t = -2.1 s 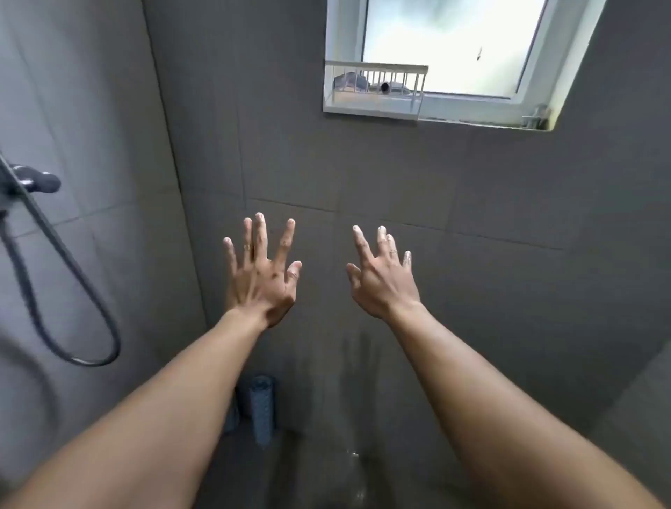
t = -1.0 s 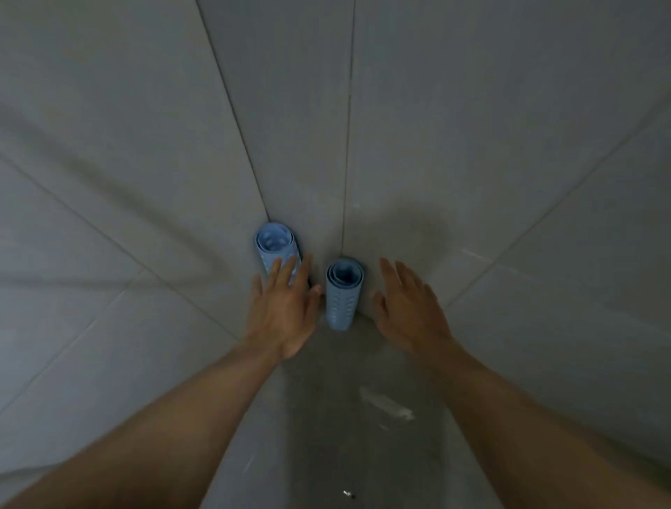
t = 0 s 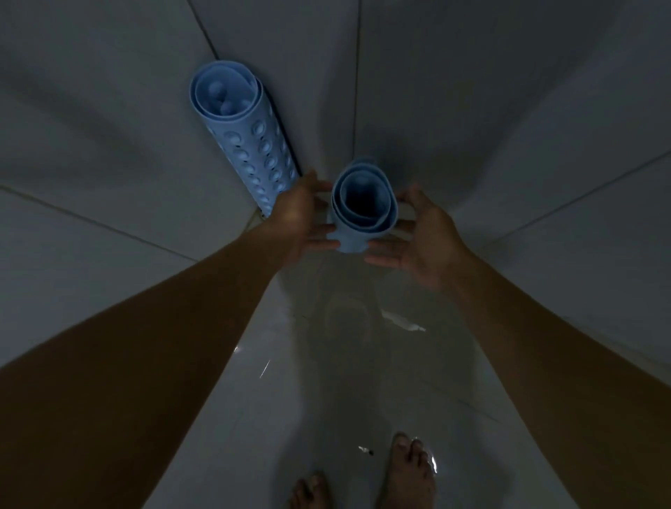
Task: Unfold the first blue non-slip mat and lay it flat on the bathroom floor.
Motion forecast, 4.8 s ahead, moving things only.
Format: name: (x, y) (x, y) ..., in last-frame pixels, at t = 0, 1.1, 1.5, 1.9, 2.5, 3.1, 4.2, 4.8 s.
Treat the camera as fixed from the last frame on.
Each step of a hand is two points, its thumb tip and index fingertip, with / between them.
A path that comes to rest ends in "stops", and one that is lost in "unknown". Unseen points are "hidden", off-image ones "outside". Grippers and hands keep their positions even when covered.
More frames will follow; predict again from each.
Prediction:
blue non-slip bath mat: (362, 210) (373, 318) (433, 382) (473, 432) (449, 402) (446, 397) (425, 373) (424, 371)
left hand: (319, 179)/(341, 204) (377, 363)/(356, 326) (463, 476)/(413, 395) outside/(486, 495) (440, 466)/(433, 422) (429, 447)/(436, 408) (425, 437)/(412, 393) (420, 430)/(408, 388)
right hand: (407, 188)/(381, 202) (381, 378)/(389, 334) (468, 494)/(480, 447) outside (466, 481)/(475, 453) (465, 477)/(495, 446) (454, 458)/(466, 427) (457, 453)/(469, 420)

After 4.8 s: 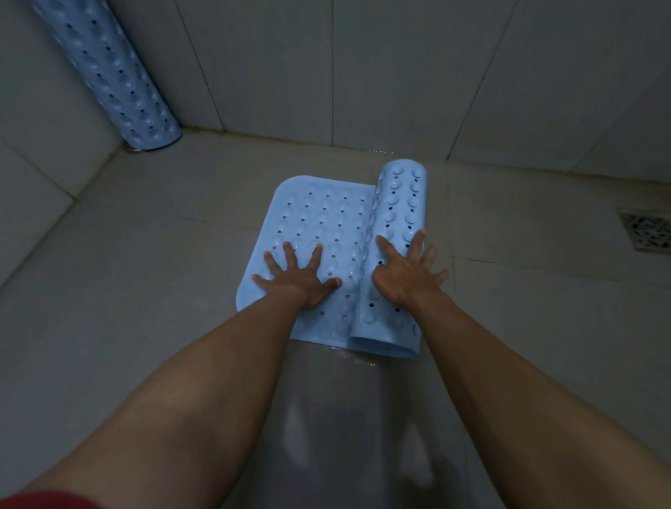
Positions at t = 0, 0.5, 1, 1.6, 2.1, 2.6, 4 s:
blue non-slip bath mat: (344, 257) (357, 255) (374, 254) (392, 263) (407, 270) (424, 276) (427, 261)
left hand: (340, 278)/(315, 243) (364, 281)/(357, 248) (388, 297)/(397, 264) (453, 307)/(434, 275) (500, 325)/(485, 291) (525, 338)/(499, 296) (494, 320)/(474, 285)
right hand: (379, 268)/(381, 233) (407, 282)/(422, 237) (442, 298)/(474, 261) (498, 321)/(512, 288) (544, 341)/(576, 303) (575, 351)/(581, 327) (537, 348)/(565, 323)

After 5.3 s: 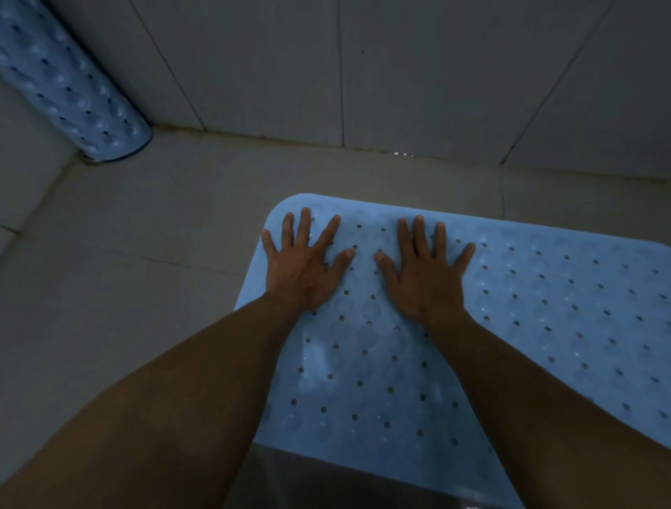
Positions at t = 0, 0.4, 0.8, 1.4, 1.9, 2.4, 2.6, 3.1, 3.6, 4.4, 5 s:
left hand: (348, 249)/(334, 212) (351, 246)/(338, 209) (350, 247)/(335, 211) (453, 277)/(424, 236) (536, 291)/(482, 238) (535, 290)/(486, 237) (532, 288)/(485, 240) (354, 350)/(329, 302) (338, 342)/(317, 298) (472, 372)/(453, 317) (617, 419)/(557, 334)
right hand: (383, 253)/(406, 218) (382, 252)/(395, 217) (381, 253)/(393, 218) (531, 295)/(549, 256) (592, 314)/(620, 272) (590, 313)/(611, 274) (589, 313)/(614, 275) (396, 372)/(422, 324) (397, 361)/(426, 317) (555, 392)/(558, 345) (638, 411)/(665, 364)

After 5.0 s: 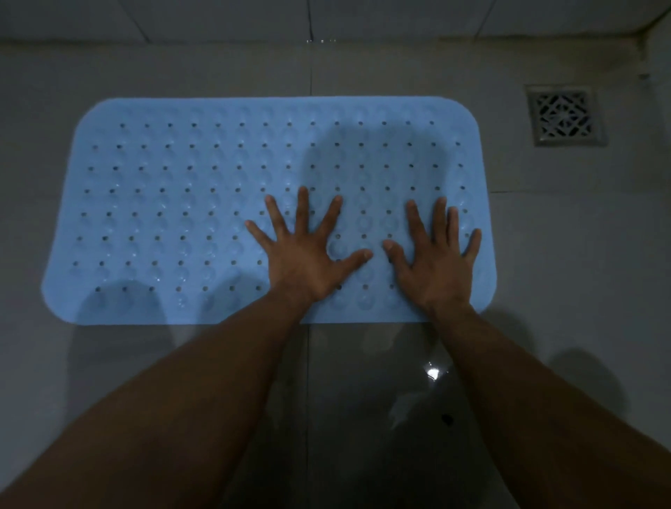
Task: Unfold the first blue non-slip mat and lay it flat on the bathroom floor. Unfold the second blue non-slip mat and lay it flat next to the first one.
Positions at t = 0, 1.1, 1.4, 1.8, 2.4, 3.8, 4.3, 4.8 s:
left hand: (366, 249)/(332, 194) (99, 147)/(67, 90) outside outside outside outside outside outside
right hand: (391, 242)/(416, 203) (199, 124)/(222, 59) outside outside unknown

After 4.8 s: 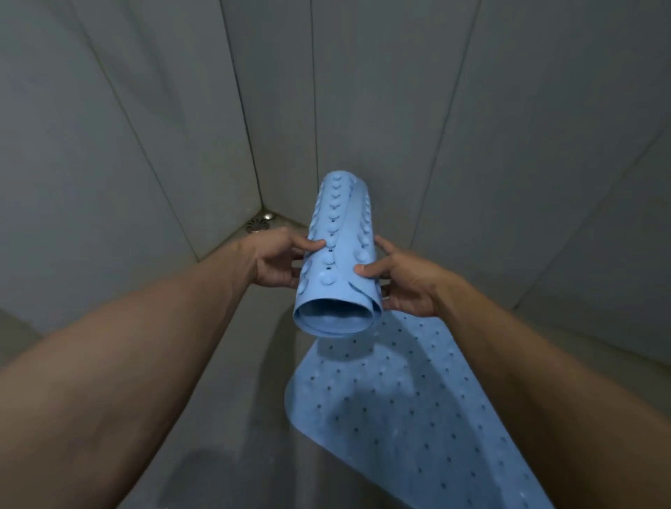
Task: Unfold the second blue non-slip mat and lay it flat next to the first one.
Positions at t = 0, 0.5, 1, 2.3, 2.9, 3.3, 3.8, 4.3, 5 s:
blue non-slip bath mat: (340, 253) (333, 297) (357, 322) outside outside outside outside outside outside
left hand: (324, 249)/(328, 251) (339, 322)/(337, 305) (350, 391)/(352, 334) outside outside outside outside outside outside
right hand: (352, 273)/(355, 238) (384, 347)/(381, 278) (389, 442)/(376, 360) outside outside outside outside outside outside

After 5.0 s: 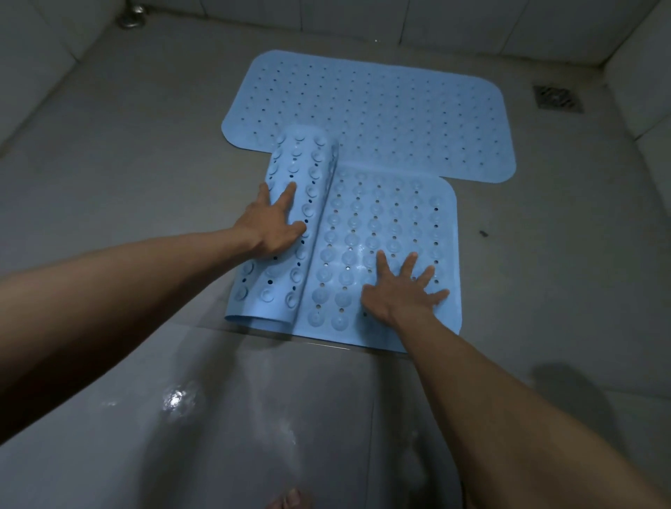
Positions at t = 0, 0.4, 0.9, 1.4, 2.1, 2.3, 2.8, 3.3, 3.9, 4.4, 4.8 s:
blue non-slip bath mat: (348, 241) (344, 240) (359, 245) (361, 250) (369, 249) (358, 242) (358, 249) stops
left hand: (300, 222)/(290, 180) (315, 235)/(306, 189) (273, 234)/(299, 201) (268, 235)/(266, 210) (245, 242)/(223, 187) (240, 239)/(222, 178) (253, 236)/(238, 206) (262, 235)/(240, 201) stops
right hand: (366, 283)/(384, 250) (330, 263)/(358, 235) (343, 261)/(362, 231) (322, 267)/(344, 236) (310, 250)/(330, 220) (302, 252)/(328, 221) (336, 248)/(380, 211) (352, 247)/(393, 214) (354, 247)/(394, 214) (356, 252)/(397, 216) (359, 252)/(397, 215)

